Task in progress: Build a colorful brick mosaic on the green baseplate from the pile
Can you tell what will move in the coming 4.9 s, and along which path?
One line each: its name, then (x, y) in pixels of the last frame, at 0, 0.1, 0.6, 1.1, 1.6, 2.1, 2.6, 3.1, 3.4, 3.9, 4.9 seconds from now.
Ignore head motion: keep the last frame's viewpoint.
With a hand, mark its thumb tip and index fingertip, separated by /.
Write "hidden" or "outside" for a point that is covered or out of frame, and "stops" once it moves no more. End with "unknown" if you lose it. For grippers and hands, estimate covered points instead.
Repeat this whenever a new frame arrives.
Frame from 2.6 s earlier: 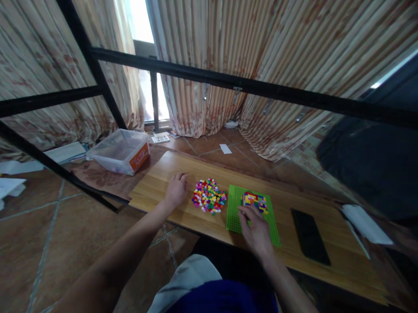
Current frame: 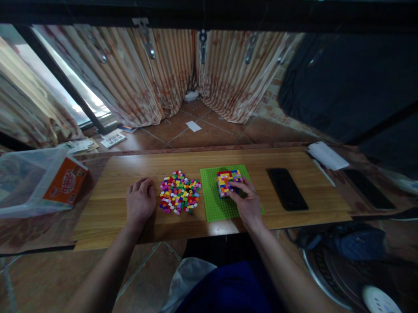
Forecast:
small yellow brick: hidden hidden hidden hidden (196, 211) (196, 214) (195, 208) (198, 205) (221, 203) (226, 194) hidden
right hand: (229, 190)/(229, 184) (229, 190)/(230, 184) (233, 197)/(231, 192) (194, 210)/(188, 210) (200, 213)/(197, 215) (198, 217)/(196, 221) (198, 213)/(192, 213) (201, 208)/(196, 206) (223, 206)/(218, 203) (228, 196)/(225, 194) (231, 192)/(233, 188)

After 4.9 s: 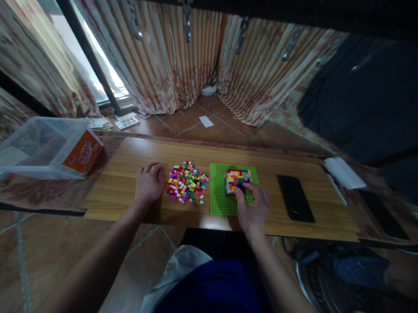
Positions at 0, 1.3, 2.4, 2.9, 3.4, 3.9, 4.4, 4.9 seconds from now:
small white brick: (201, 202) (201, 202) (202, 204) (238, 192) (235, 189) (238, 189) (238, 187) hidden
right hand: (239, 190)/(242, 186) (236, 188)/(236, 190) (204, 205)/(201, 205) (241, 194)/(237, 193) (238, 192)/(235, 190) (240, 191)/(238, 189) (239, 189)/(238, 186) (221, 200)/(218, 198)

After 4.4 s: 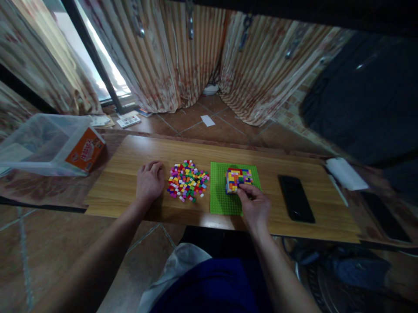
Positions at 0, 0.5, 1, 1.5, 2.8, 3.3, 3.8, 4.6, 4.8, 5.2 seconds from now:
small white brick: (202, 195) (202, 195) (200, 196) (202, 202) (229, 187) hidden hidden hidden hidden hidden
small black brick: hidden hidden hidden hidden hidden hidden hidden (197, 182) (197, 182) (229, 194)
right hand: (239, 189)/(238, 186) (220, 199)/(217, 197) (200, 196)/(201, 198) (204, 201)/(202, 204) (231, 191)/(229, 190) (231, 189)/(229, 188) (198, 184)/(193, 183) (198, 183)/(194, 184) (199, 183)/(194, 183) (230, 198)/(227, 196)

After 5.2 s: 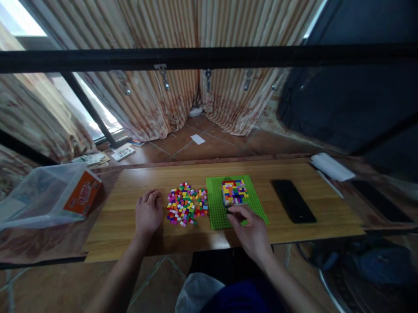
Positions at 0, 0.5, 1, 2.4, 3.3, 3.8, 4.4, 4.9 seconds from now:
small black brick: (228, 210) (236, 198) (233, 198) (234, 194) hidden hidden hidden hidden
right hand: (230, 214)/(226, 212) (239, 201)/(235, 199) (237, 202)/(230, 201) (236, 195)/(245, 187) (188, 223)/(186, 222) (197, 218)/(193, 219) (189, 220)/(185, 219) (187, 222)/(184, 221)

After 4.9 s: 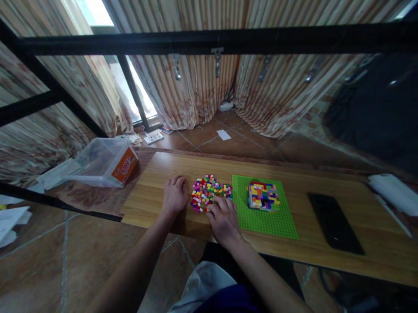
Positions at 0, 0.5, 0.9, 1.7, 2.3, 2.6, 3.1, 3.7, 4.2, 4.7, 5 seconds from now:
small purple brick: hidden (226, 198) (230, 197) (224, 195) (256, 211) (275, 210) (272, 199) (268, 198) (268, 198) (266, 198) (271, 200)
right hand: (209, 211)/(206, 210) (226, 198)/(223, 195) (228, 197)/(225, 196) (222, 195)/(221, 195) (260, 210)/(253, 208) (279, 209)/(273, 208) (275, 205)/(268, 199) (270, 200)/(263, 199) (270, 204)/(263, 198) (267, 205)/(261, 194) (273, 205)/(270, 195)

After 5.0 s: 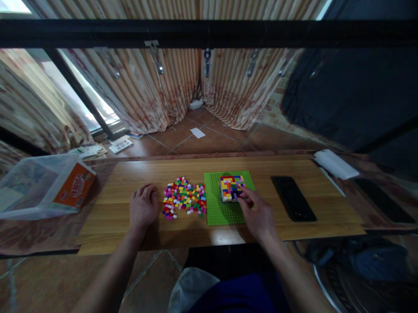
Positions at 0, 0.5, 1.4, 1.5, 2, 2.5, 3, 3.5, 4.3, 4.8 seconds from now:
small yellow brick: hidden hidden hidden hidden hidden hidden (217, 208) (247, 195) (238, 192) (241, 188)
right hand: (241, 197)/(238, 188) (235, 191)/(241, 180) (258, 191)/(255, 185) (255, 198)/(252, 190) (189, 211)/(189, 207) (188, 207)/(185, 204) (218, 213)/(215, 211) (249, 199)/(246, 196) (238, 195)/(237, 193) (244, 189)/(246, 181)

